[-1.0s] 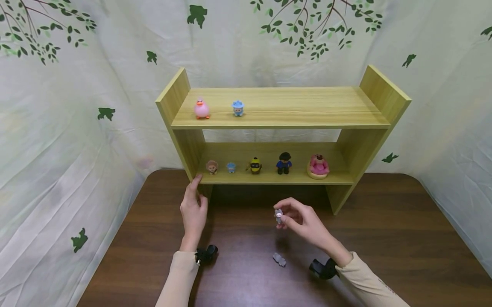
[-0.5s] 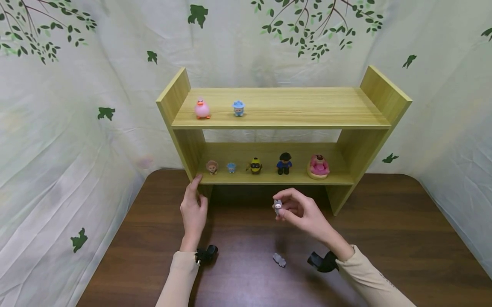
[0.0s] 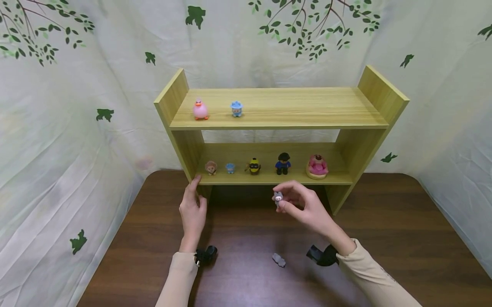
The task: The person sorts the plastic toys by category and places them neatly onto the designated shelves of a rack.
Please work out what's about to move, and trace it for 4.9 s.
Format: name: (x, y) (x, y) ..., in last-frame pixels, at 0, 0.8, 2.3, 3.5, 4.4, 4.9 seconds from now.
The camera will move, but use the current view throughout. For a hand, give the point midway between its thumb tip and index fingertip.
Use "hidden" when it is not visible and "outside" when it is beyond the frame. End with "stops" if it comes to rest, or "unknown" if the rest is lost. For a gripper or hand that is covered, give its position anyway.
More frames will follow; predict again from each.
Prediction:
small gray animal figurine: (278, 199) (281, 187) (288, 136) (278, 106) (272, 102) (270, 106)
right hand: (270, 199) (271, 187) (280, 136) (270, 105) (264, 100) (262, 103)

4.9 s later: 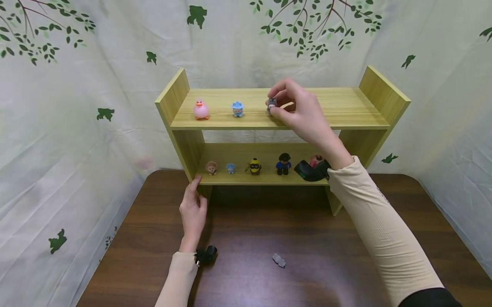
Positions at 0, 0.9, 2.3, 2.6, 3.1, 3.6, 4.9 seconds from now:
right hand: (263, 103) (264, 105) (286, 119) (289, 127) (288, 148) (280, 169) (275, 210)

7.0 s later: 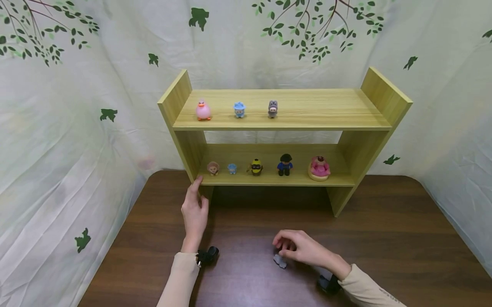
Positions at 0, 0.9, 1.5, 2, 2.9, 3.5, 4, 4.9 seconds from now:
small gray animal figurine: (280, 261) (277, 259) (277, 257) (277, 244) (279, 234) (281, 225) (288, 217) (302, 200)
right hand: (269, 249) (267, 262) (266, 257) (267, 243) (270, 231) (272, 223) (279, 216) (293, 200)

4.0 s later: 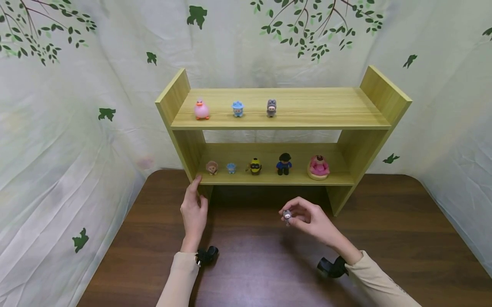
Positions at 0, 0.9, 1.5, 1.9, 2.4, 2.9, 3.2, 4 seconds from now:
small gray animal figurine: (287, 217) (301, 200) (307, 185) (308, 177) (309, 168) (311, 160) (314, 151) (318, 127)
right hand: (279, 216) (292, 200) (298, 187) (300, 177) (301, 168) (304, 158) (307, 148) (312, 124)

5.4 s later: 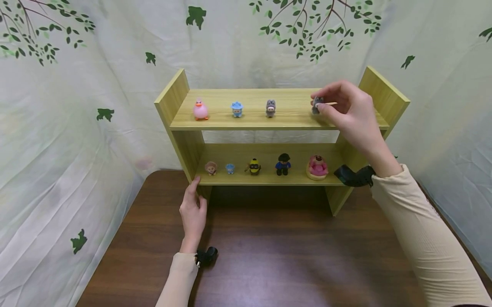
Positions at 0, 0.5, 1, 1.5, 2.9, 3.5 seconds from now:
right hand: (310, 102) (311, 101) (310, 104) (309, 104) (332, 104) (334, 134)

